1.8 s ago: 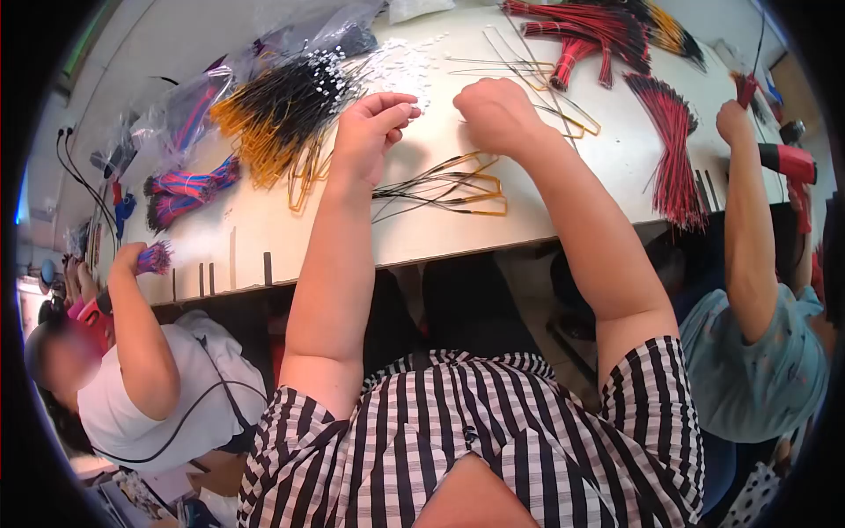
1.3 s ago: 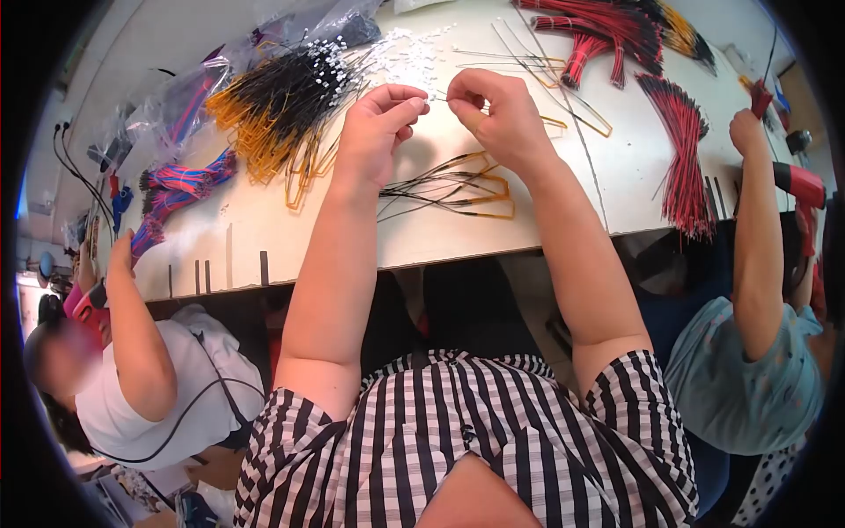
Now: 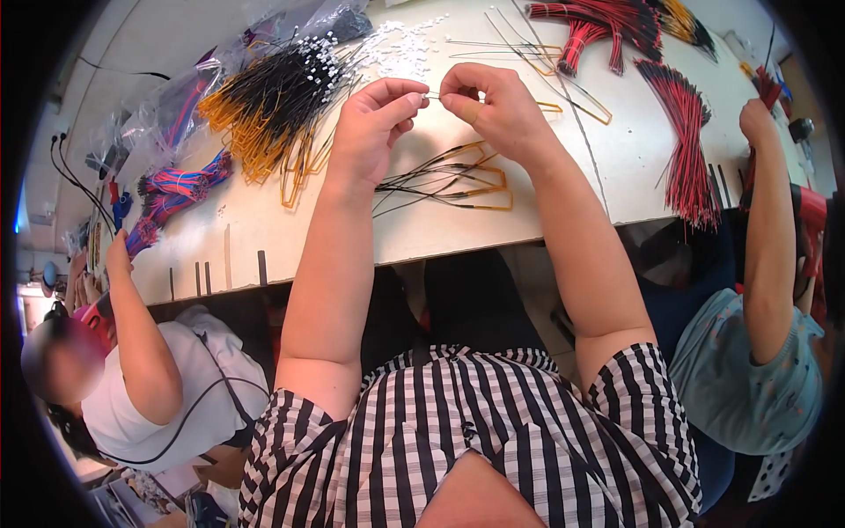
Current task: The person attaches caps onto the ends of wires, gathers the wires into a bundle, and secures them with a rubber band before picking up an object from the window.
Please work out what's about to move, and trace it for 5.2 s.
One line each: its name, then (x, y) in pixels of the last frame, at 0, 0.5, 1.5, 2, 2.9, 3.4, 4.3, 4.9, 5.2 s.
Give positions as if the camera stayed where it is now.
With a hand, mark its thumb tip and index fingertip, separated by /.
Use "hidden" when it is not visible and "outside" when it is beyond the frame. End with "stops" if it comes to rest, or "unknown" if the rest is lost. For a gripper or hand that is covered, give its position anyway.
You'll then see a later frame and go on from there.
black and yellow looped wire: (541, 106) (540, 105) (538, 102) (475, 123) (476, 124) (550, 141) (552, 142) (464, 121) (464, 146)
left hand: (418, 96)/(424, 87) (418, 95)/(424, 86) (428, 99)/(430, 89) (424, 115)/(426, 109) (416, 101)/(418, 94) (417, 101)/(419, 92) (425, 103)/(427, 93) (415, 114)/(416, 108) (371, 164)/(370, 155)
right hand: (448, 98)/(451, 99) (448, 98)/(451, 98) (445, 102)/(451, 102) (463, 84)/(463, 80) (451, 96)/(454, 95) (448, 103)/(449, 101) (447, 103)/(450, 102) (486, 114)/(486, 110) (609, 103)/(616, 102)

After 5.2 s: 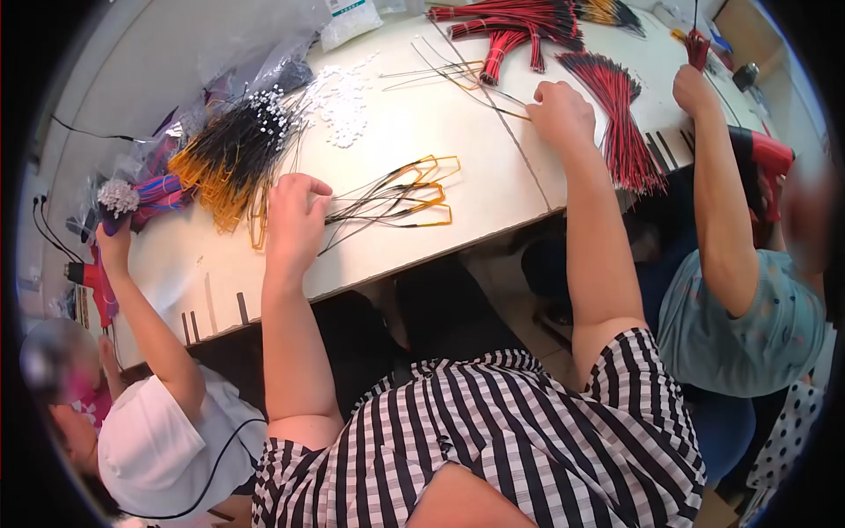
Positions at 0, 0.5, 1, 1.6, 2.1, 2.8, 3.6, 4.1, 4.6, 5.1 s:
black and yellow looped wire: (475, 90) (469, 97) (445, 80) (431, 104) (420, 126) (501, 101) (460, 102) (452, 89) (453, 82) (451, 82)
small white connector cap: hidden hidden hidden (315, 113) (343, 100) (336, 117) (356, 121) (361, 122) stops
left hand: (324, 199)/(323, 192) (327, 148)/(330, 142) (326, 141)/(323, 137) (310, 115)/(314, 106) (342, 101)/(341, 94) (331, 118)/(332, 111) (351, 123)/(351, 114) (356, 122)/(356, 115) (361, 123)/(362, 116) (360, 124)/(363, 119)
right hand: (534, 101)/(541, 98) (523, 68)/(531, 61) (512, 70)/(516, 68) (526, 16)/(525, 11) (456, 91)/(454, 86) (436, 119)/(431, 120) (378, 117)/(382, 116) (383, 119)/(387, 116) stops

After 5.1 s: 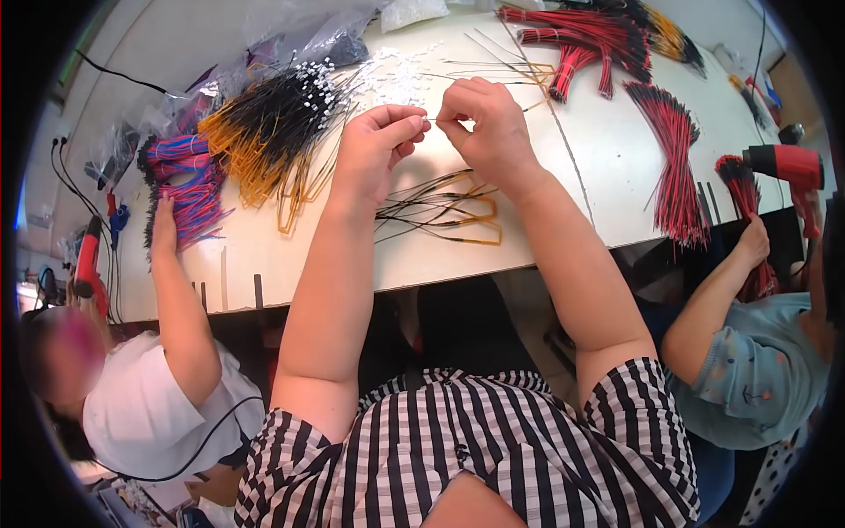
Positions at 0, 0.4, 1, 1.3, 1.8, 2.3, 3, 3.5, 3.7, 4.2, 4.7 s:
black and yellow looped wire: (523, 92) (525, 91) (528, 89) (528, 89) (522, 104) (480, 129) (469, 131) (544, 142) (548, 144) (550, 162) (551, 167)
right hand: (448, 121)/(455, 120) (447, 122)/(454, 119) (452, 117)/(454, 118) (449, 121)/(453, 122) (441, 123)/(446, 123) (475, 95)/(483, 89) (450, 117)/(444, 110) (446, 118)/(446, 110) (451, 117)/(454, 114) stops

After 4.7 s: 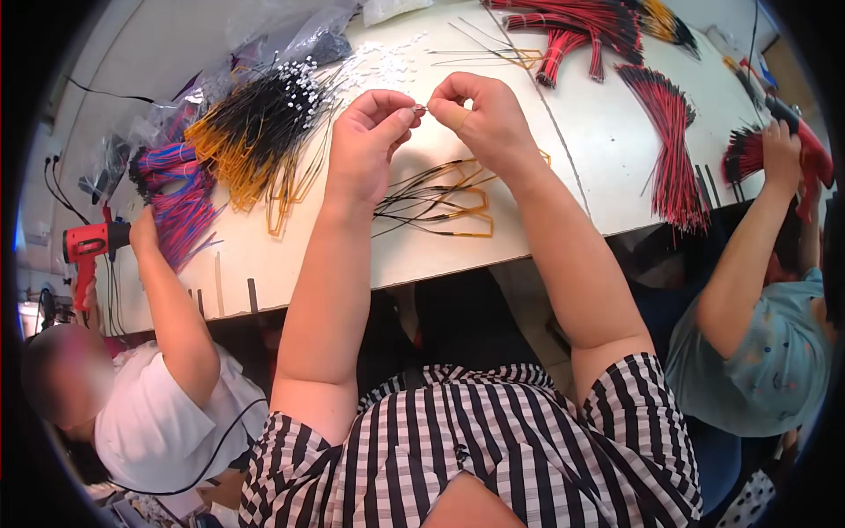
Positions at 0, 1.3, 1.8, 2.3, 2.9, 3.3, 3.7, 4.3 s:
black and yellow looped wire: (541, 154) (539, 129) (471, 151) (475, 146) (532, 151) (465, 155) (469, 147) (472, 152)

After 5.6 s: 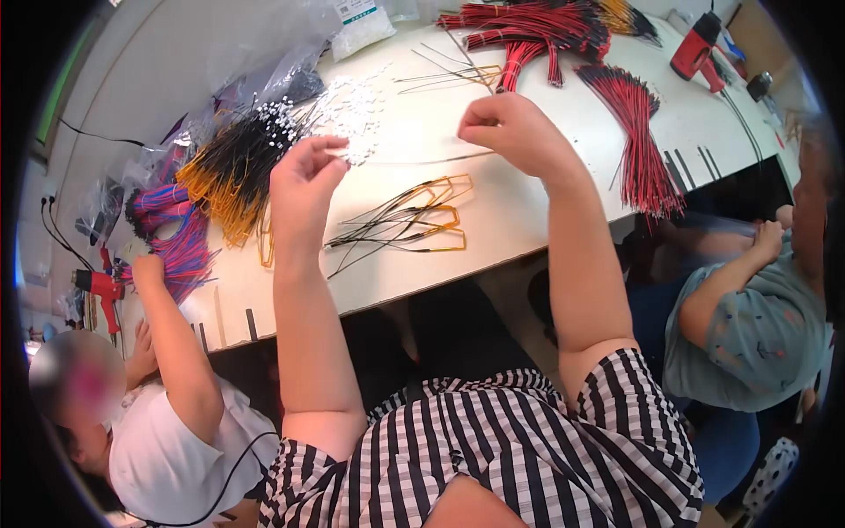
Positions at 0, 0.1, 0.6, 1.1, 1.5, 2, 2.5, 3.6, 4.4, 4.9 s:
black and yellow looped wire: (449, 158) (426, 187) (394, 188) stops
black and yellow looped wire: (452, 78) (452, 78) (453, 51) (439, 66) (466, 141) (501, 130) (493, 126) (474, 109) (473, 99) (474, 117)
left hand: (342, 160)/(346, 150) (342, 192)/(349, 184) (375, 213)/(372, 195) (359, 196)/(359, 192) (346, 155)/(353, 153) (366, 130)/(371, 131) (360, 135)/(366, 132) (360, 140)/(368, 132) (363, 142)/(372, 138) (369, 139)/(373, 138)
right hand: (469, 131)/(474, 131) (484, 123)/(488, 121) (479, 37)/(477, 38) (483, 4)/(493, 13) (506, 107)/(508, 96) (428, 142)/(429, 145) (403, 133)/(404, 130) (394, 133)/(399, 133) (395, 137)/(396, 139) (393, 139)/(394, 143)

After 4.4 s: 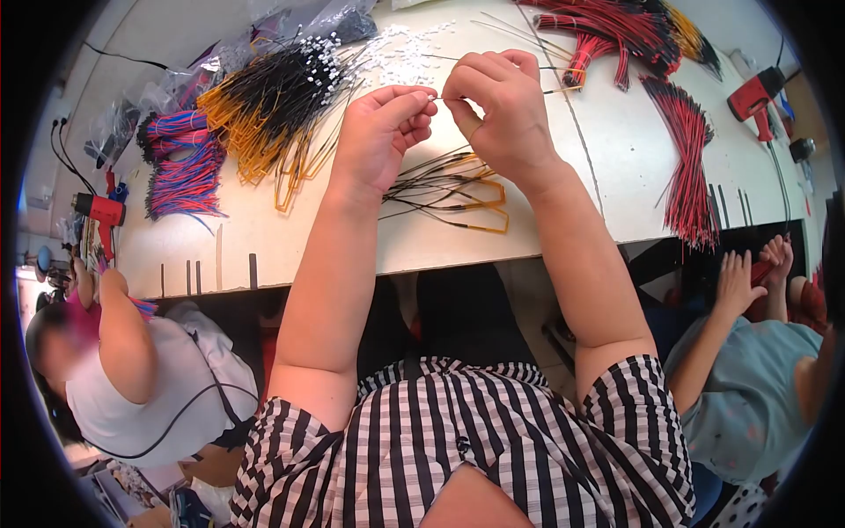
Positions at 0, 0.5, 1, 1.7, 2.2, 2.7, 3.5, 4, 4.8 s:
black and yellow looped wire: (549, 79) (546, 98) (549, 111) (546, 104) (545, 110) (547, 117) (463, 107) (457, 107) (491, 108)
right hand: (459, 96)/(461, 98) (455, 98)/(458, 102) (449, 97)/(453, 96) (448, 98)/(458, 103) (450, 98)/(450, 98) (447, 100)/(451, 98) (460, 101)/(461, 81) (456, 104)/(462, 98) (469, 98)/(475, 97)

